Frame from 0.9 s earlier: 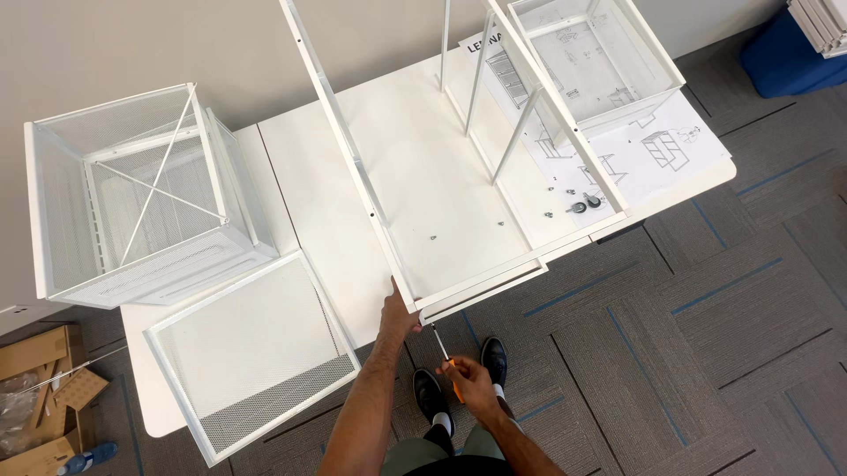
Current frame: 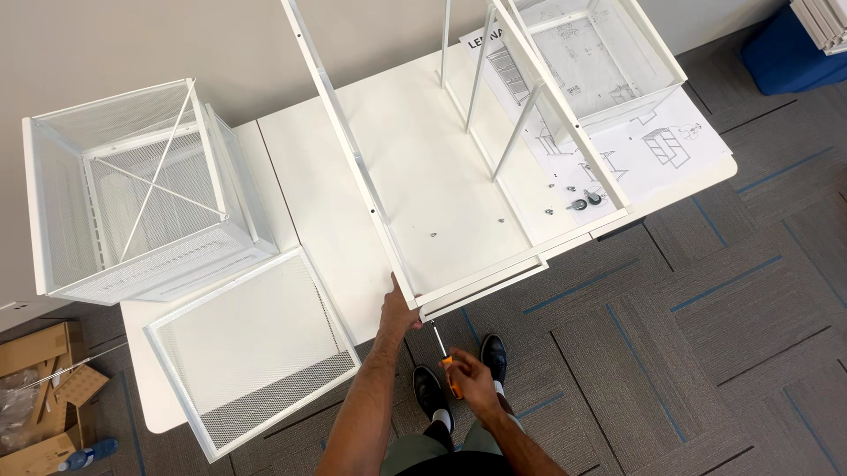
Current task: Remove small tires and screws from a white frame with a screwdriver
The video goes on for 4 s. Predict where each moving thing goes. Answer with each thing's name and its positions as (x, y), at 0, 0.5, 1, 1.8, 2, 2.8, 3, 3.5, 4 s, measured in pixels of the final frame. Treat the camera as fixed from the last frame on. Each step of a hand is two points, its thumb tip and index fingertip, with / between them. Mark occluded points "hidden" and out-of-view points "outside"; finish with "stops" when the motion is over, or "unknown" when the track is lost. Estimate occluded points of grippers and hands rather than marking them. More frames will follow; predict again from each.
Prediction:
right hand: (450, 364)/(448, 349) (444, 350)/(443, 350) (439, 352)/(447, 350) (440, 349)/(451, 348) (451, 347)/(437, 351) (439, 351)/(445, 345) (443, 350)/(448, 346) (443, 351)/(446, 343) (452, 351)/(448, 339)

